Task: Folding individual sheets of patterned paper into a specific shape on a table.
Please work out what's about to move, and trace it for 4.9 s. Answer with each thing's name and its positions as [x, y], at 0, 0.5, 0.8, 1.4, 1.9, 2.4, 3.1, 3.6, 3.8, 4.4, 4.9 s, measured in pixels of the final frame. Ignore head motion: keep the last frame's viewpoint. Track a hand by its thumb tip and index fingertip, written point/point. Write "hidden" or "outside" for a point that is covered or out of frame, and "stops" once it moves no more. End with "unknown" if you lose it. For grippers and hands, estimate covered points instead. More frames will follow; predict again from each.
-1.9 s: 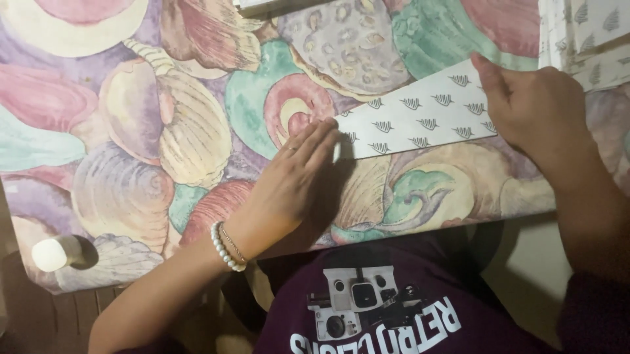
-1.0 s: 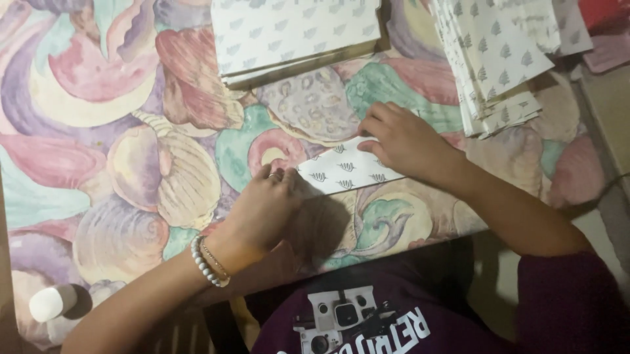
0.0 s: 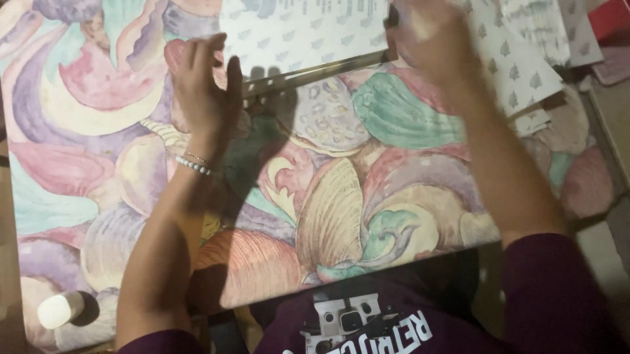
white leaf-patterned paper sheet: [305, 31] [305, 31] [299, 34] [281, 37] [266, 52] [289, 48] [271, 48] [282, 47] [309, 89] [303, 126] [306, 113]
left hand: [228, 55]/[226, 38] [222, 66]/[216, 49] [220, 65]/[215, 50] [263, 85]/[265, 79] [257, 60]/[250, 63] [265, 79]/[258, 74] [255, 53]/[253, 65] [164, 54]/[177, 59] [193, 89]/[238, 109] [246, 124]/[250, 112] [233, 132]/[231, 129]
right hand: [390, 35]/outside [306, 72]/[301, 69] [313, 64]/[292, 62] [322, 55]/[307, 61] [303, 65]/[294, 65] [308, 31]/[316, 37] [296, 64]/[304, 63] [327, 37]/[330, 19] [350, 125]/[336, 142] [366, 122]/[423, 61] [373, 114]/[388, 69]

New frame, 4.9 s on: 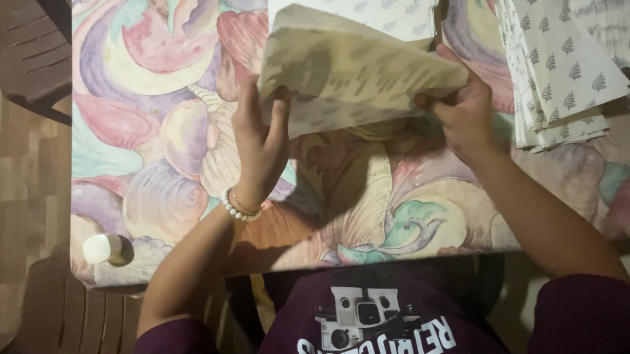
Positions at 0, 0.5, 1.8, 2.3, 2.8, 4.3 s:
white leaf-patterned paper sheet: [354, 77] [355, 85] [353, 90] [349, 86] [351, 80] [344, 136]
left hand: [278, 95]/[276, 92] [275, 104]/[274, 100] [265, 102]/[269, 88] [275, 105]/[274, 92] [279, 105]/[279, 87] [297, 150]/[297, 159]
right hand: [414, 97]/[436, 52] [419, 96]/[453, 43] [384, 111]/[406, 91] [385, 105]/[402, 91] [397, 110]/[415, 88] [361, 65]/[363, 74]

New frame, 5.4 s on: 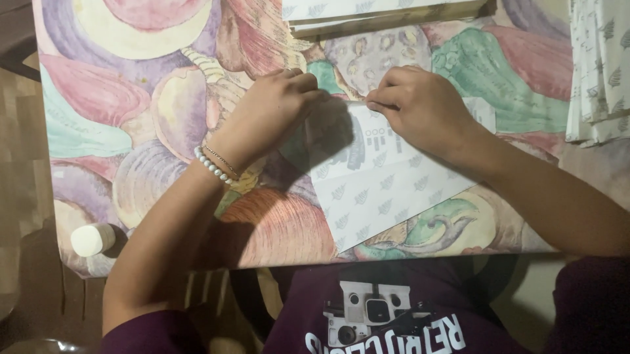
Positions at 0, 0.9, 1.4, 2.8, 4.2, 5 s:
white leaf-patterned paper sheet: [394, 165] [390, 167] [385, 165] [402, 162] [408, 165] [413, 165]
left hand: [311, 106]/[322, 102] [319, 116]/[324, 117] [317, 125]/[310, 122] [355, 137]/[368, 102] [373, 138]/[398, 106] [376, 135]/[409, 110]
right hand: [370, 106]/[368, 103] [400, 115]/[359, 103] [395, 118]/[366, 112] [483, 126]/[432, 104] [484, 126]/[454, 113] [482, 122]/[475, 126]

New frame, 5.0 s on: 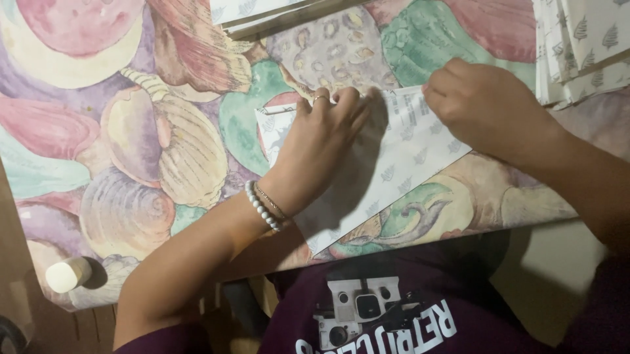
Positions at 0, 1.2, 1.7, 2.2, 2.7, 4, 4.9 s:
white leaf-patterned paper sheet: [379, 152] [369, 154] [374, 149] [371, 159] [365, 30] [387, 118] [401, 116]
left hand: [334, 128]/[362, 96] [367, 122]/[385, 96] [379, 120]/[382, 106] [375, 102]/[385, 98] [274, 65]/[287, 37] [294, 108]/[297, 101] [322, 162]/[310, 141]
right hand: [445, 97]/[440, 101] [458, 83]/[416, 86] [537, 66]/[497, 48] [517, 42]/[514, 17] [454, 90]/outside [367, 97]/[320, 75] [335, 215]/[339, 174]

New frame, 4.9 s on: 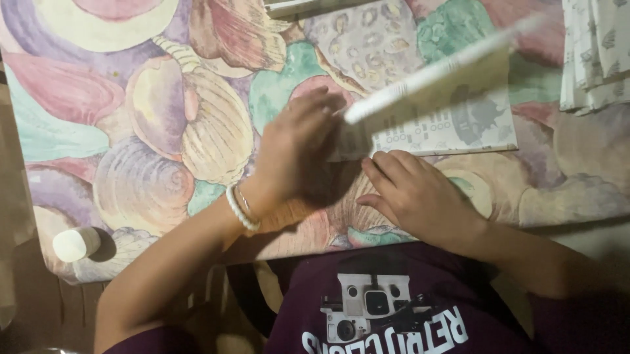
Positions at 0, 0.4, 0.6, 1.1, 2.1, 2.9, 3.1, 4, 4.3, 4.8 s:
white leaf-patterned paper sheet: [438, 106] [438, 124] [437, 124] [428, 122] [429, 128] [427, 127] [428, 127] [431, 123] stops
left hand: [356, 146]/[346, 124] [345, 185]/[352, 154] [339, 193]/[348, 155] [339, 173]/[346, 164] [342, 175]/[341, 178] [335, 174]/[344, 171] [339, 178]/[350, 162] [343, 173]/[345, 162] [346, 169]/[352, 155] [342, 173]/[350, 159]
right hand: [358, 203]/[366, 162] [366, 202]/[372, 172] [382, 201]/[382, 188] [412, 159]/[392, 153] [461, 157]/[448, 150] [469, 156]/[450, 148] [478, 155]/[452, 149] [413, 164]/[395, 155] [411, 156]/[396, 154] [385, 178]/[378, 137]

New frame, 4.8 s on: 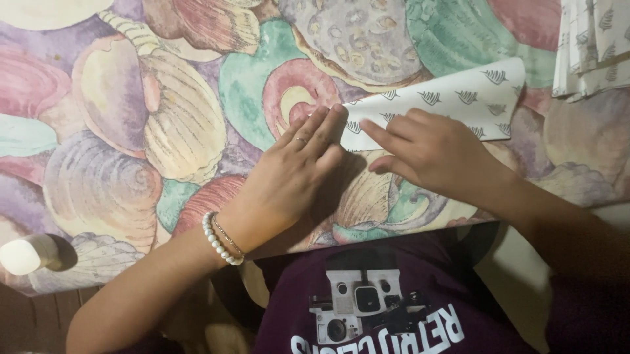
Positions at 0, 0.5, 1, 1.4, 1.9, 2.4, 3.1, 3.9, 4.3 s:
left hand: [326, 168]/[334, 152] [330, 174]/[327, 163] [349, 178]/[342, 154] [355, 180]/[363, 151] [359, 174]/[361, 162] [347, 154]/[357, 154] [377, 175]/[392, 152] [394, 175]/[402, 159] [382, 159]/[400, 147]
right hand: [372, 171]/[364, 126] [426, 96]/[423, 86] [438, 133]/[435, 137] [470, 142]/[462, 137] [493, 136]/[474, 139] [480, 143]/[474, 139] [488, 155]/[463, 141] [465, 165]/[453, 143] [416, 141]/[415, 86]

